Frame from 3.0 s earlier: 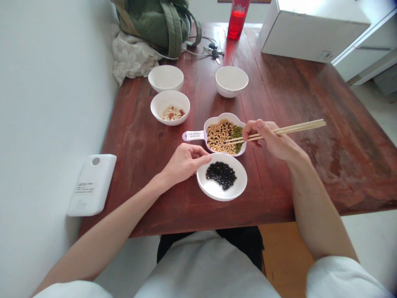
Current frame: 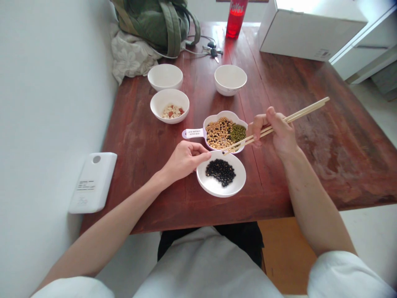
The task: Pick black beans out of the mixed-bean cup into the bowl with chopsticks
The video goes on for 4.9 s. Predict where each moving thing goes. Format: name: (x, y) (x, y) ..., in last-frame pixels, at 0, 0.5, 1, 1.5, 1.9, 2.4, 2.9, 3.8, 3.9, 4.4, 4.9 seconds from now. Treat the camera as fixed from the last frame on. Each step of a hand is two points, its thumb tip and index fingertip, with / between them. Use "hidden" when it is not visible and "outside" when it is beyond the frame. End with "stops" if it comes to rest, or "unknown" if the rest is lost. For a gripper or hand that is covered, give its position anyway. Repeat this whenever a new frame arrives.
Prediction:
pair of wooden chopsticks: (276, 126) (265, 133) (264, 137) (255, 141) (248, 140) (253, 141) (248, 143) (254, 126) (261, 124) (252, 131) (249, 134)
right hand: (275, 105)/(259, 139) (255, 120)/(248, 149) (242, 133)/(242, 158) (224, 162)/(234, 154) (226, 151)/(232, 162) (240, 145)/(234, 165) (223, 167)/(225, 162) (234, 146)/(230, 149) (237, 145)/(232, 147) (234, 146)/(231, 149) (230, 152)/(228, 152)

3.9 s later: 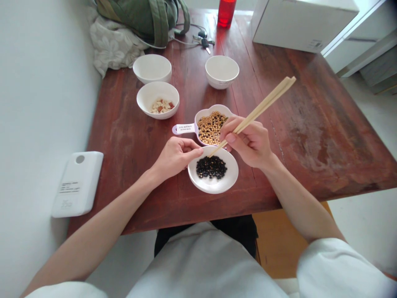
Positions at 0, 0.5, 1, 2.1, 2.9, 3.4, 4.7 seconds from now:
pair of wooden chopsticks: (251, 117) (242, 125) (239, 128) (250, 122) (247, 120) (247, 116) (239, 122)
right hand: (227, 140)/(223, 142) (224, 141)/(221, 144) (221, 147)/(219, 147) (231, 141)/(227, 139) (231, 132)/(227, 135) (233, 125)/(229, 130) (233, 125)/(229, 129)

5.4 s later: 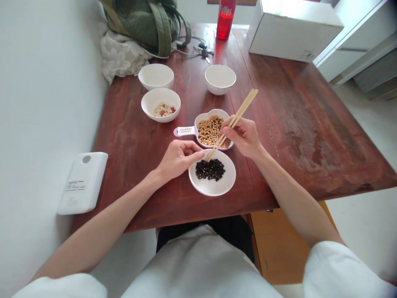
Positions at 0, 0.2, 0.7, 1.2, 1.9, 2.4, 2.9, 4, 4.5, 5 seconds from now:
pair of wooden chopsticks: (231, 126) (231, 124) (233, 122) (232, 123) (252, 110) (262, 100) (255, 112) (252, 125) (246, 126) (246, 124)
right hand: (223, 129)/(222, 131) (223, 130)/(222, 130) (223, 131)/(221, 133) (223, 129)/(220, 131) (245, 111)/(241, 116) (248, 102)/(246, 104) (239, 112)/(241, 114) (236, 119)/(233, 123) (231, 123)/(229, 126) (235, 118)/(230, 125)

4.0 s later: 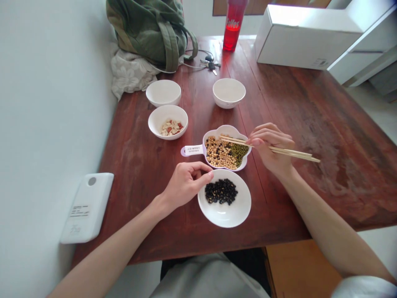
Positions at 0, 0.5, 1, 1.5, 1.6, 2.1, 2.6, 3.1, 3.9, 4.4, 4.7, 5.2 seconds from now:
pair of wooden chopsticks: (269, 149) (262, 149) (262, 148) (262, 149) (271, 149) (272, 149) (280, 149) (268, 146) (268, 147) (266, 149) stops
right hand: (250, 141)/(246, 145) (245, 144)/(241, 147) (249, 141)/(243, 147) (255, 140)/(244, 152) (262, 134)/(248, 148) (259, 138)/(248, 152) (257, 141)/(254, 153) (252, 136)/(248, 150) (254, 135)/(250, 150) (258, 133)/(249, 150) stops

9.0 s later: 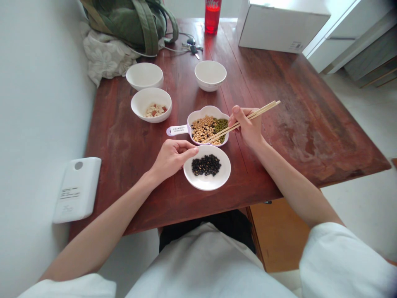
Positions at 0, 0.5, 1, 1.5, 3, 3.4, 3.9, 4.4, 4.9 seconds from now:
right hand: (236, 106)/(230, 127) (236, 106)/(230, 126) (236, 106)/(230, 127) (235, 106)/(229, 127) (243, 100)/(235, 122) (229, 113)/(226, 130) (225, 117)/(225, 133) (225, 119)/(224, 132) (228, 118)/(225, 131)

